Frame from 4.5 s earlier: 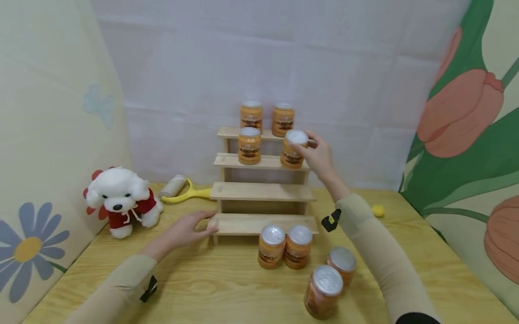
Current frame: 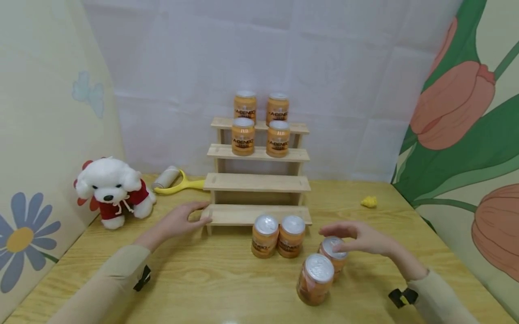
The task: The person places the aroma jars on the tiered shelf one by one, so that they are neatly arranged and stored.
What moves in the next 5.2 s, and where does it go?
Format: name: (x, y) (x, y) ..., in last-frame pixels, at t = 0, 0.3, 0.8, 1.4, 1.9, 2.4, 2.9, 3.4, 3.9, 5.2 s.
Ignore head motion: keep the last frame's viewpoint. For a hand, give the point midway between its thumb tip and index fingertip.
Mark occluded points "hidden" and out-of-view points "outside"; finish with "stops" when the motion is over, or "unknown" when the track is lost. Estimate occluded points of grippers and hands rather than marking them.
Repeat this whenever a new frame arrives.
orange aroma jar with silver lid: (332, 257) (332, 256) (326, 244) (322, 238) (322, 238) (326, 217) (309, 194) (290, 174) (267, 165) (242, 169)
right hand: (310, 236) (313, 243) (308, 231) (306, 227) (306, 229) (308, 205) (294, 182) (275, 162) (252, 150) (227, 159)

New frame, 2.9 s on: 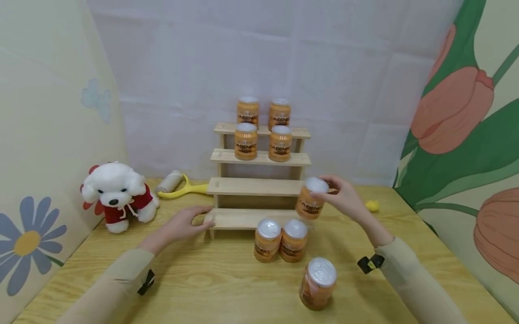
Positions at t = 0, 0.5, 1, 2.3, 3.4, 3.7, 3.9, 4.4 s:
orange aroma jar with silver lid: (311, 198) (292, 178) (269, 169) (245, 173) stops
right hand: (297, 186) (277, 166) (255, 154) (230, 163) (254, 179) (268, 191) (276, 203) (288, 241)

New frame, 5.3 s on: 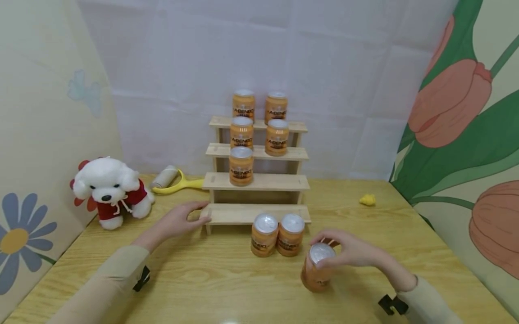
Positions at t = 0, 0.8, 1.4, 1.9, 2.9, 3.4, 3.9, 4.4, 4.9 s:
orange aroma jar with silver lid: (319, 267) (318, 253) (318, 247) (324, 225) (303, 185) (286, 175) (279, 170) stops
right hand: (296, 251) (299, 239) (300, 237) (307, 214) (288, 172) (271, 162) (264, 158) stops

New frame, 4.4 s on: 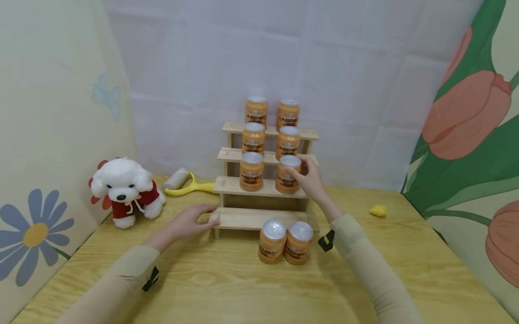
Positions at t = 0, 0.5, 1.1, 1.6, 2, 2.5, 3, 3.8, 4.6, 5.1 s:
orange aroma jar with silver lid: (298, 243) (298, 243) (298, 243) (298, 243) (298, 243) (296, 243) (285, 245) (280, 242) (293, 218) (292, 211)
orange aroma jar with silver lid: (272, 241) (272, 241) (272, 241) (272, 241) (272, 241) (269, 241) (258, 241) (253, 241) stops
right hand: (272, 162) (273, 161) (285, 170) (289, 193) (283, 220) (277, 231) (265, 232) (262, 228) (274, 205) (274, 199)

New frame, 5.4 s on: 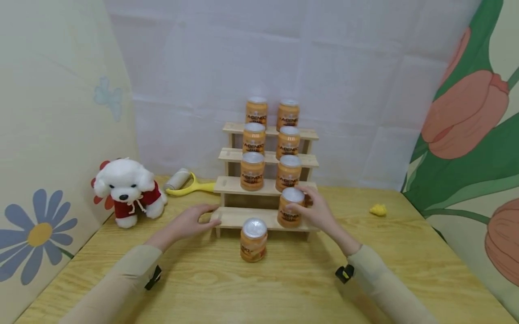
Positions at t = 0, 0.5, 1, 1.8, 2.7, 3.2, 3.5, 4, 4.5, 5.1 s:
orange aroma jar with silver lid: (254, 240) (254, 240) (254, 240) (254, 240) (254, 240) (250, 241) (247, 245) (244, 246) (242, 249) (248, 234)
right hand: (274, 195) (276, 194) (276, 194) (279, 214) (242, 226) (235, 227) (234, 226) (227, 233) (223, 237) (229, 220)

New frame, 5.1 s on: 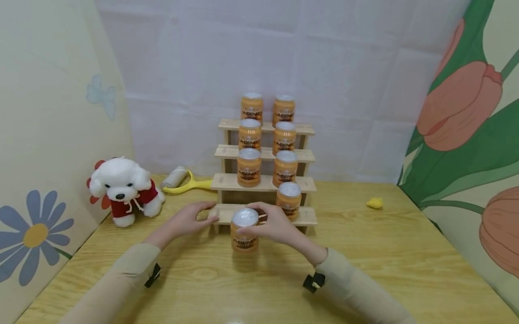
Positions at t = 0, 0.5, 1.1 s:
orange aroma jar with silver lid: (245, 230) (245, 213) (247, 203)
right hand: (226, 218) (226, 198) (232, 190)

